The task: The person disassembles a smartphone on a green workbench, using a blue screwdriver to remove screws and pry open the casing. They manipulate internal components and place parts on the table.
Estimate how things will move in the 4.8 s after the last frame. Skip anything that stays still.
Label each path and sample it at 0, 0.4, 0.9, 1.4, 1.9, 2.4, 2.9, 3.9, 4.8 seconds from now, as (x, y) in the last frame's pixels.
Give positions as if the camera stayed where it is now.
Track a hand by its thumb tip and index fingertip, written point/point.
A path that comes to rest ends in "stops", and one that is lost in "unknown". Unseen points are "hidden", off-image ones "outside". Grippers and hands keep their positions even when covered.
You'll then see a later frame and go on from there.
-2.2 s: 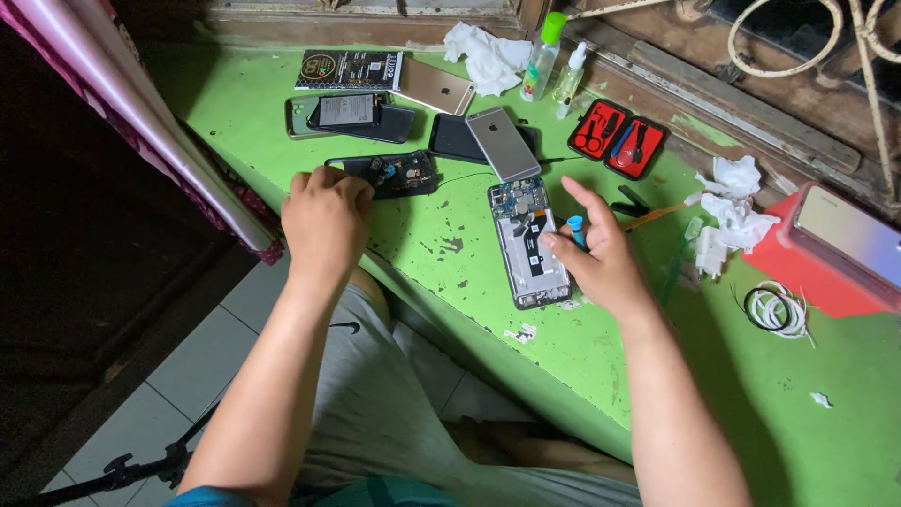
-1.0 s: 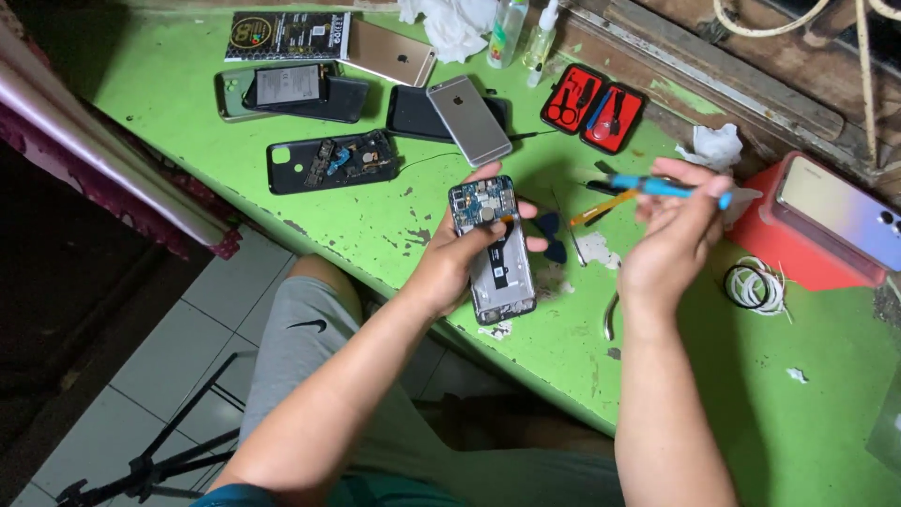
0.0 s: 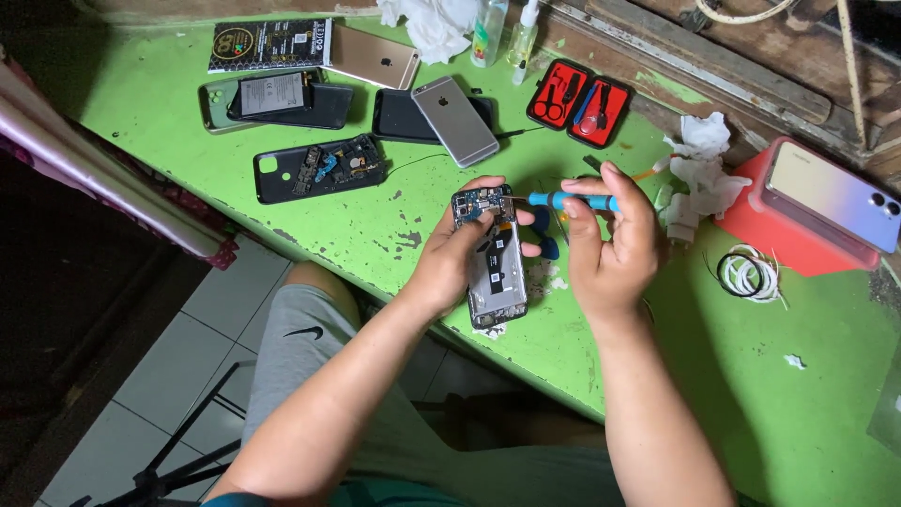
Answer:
opened smartphone with exposed circuit board: (490, 256) (488, 262) (452, 256) (470, 247) (480, 259) (475, 255) (472, 254) stops
blue screwdriver: (567, 201) (548, 200) (488, 152) (497, 147) (509, 157) (497, 159) (496, 159) (497, 157) (505, 149)
left hand: (488, 219)/(504, 179) (486, 221)/(503, 185) (451, 202)/(452, 182) (471, 208)/(474, 176) (488, 221)/(491, 183) (483, 221)/(485, 183) (479, 221)/(479, 182) (481, 217)/(484, 181) (477, 217)/(475, 179)
right hand: (575, 200)/(609, 166) (554, 196)/(576, 157) (488, 145)/(500, 121) (492, 157)/(498, 123) (511, 151)/(512, 120) (509, 155)/(500, 121) (509, 157)/(498, 121) (507, 157)/(504, 117) (508, 157)/(526, 111)

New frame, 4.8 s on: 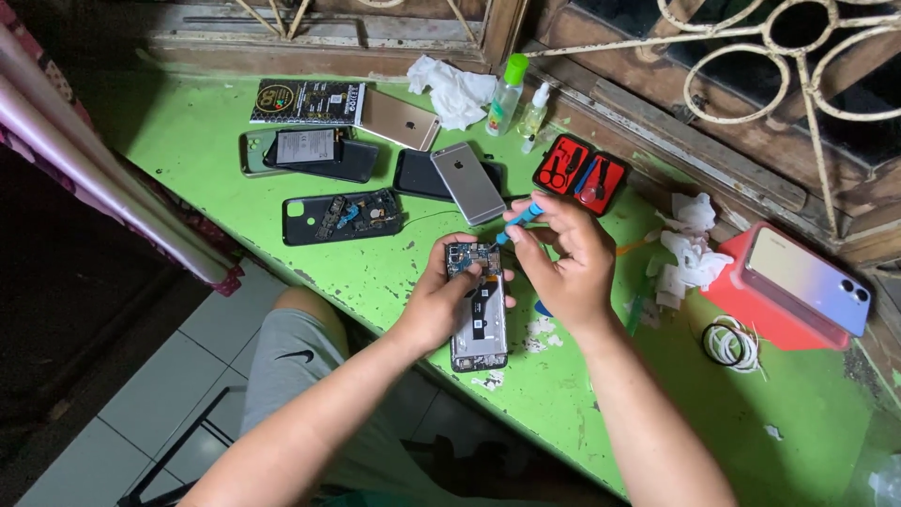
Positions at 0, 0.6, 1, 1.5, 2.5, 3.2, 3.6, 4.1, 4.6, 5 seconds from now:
opened smartphone with exposed circuit board: (477, 306) (481, 307) (481, 307) (478, 271) (483, 282) (483, 289) stops
blue screwdriver: (517, 224) (529, 216) (537, 213) (507, 248) (560, 225) (527, 264) (519, 263) (516, 267) (518, 261) (495, 251)
left hand: (486, 278)/(486, 243) (487, 269)/(486, 244) (478, 252)/(489, 266) (426, 221)/(433, 230) (477, 269)/(475, 236) (480, 268)/(468, 224) (481, 268)/(470, 223) (479, 268)/(469, 223) (490, 285)/(478, 226) (488, 288)/(476, 235)
right hand: (518, 231)/(537, 195) (530, 222)/(563, 182) (538, 217)/(576, 174) (468, 262)/(478, 205) (541, 233)/(530, 211) (526, 268)/(538, 253) (517, 270)/(534, 258) (513, 272)/(533, 264) (491, 265)/(527, 227) (490, 259)/(508, 241)

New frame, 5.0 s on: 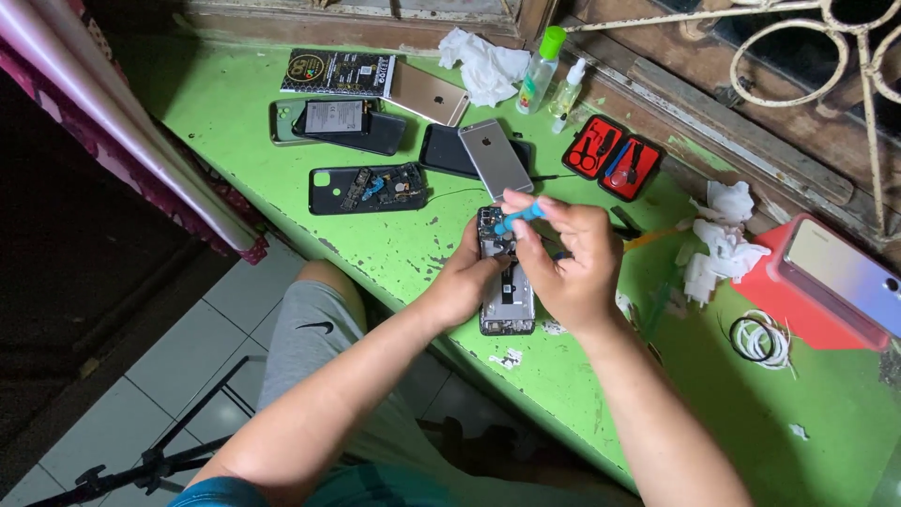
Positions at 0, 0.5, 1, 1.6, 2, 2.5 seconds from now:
right hand: (514, 226)/(534, 207) (518, 230)/(544, 199) (522, 228)/(543, 195) (529, 225)/(551, 191) stops

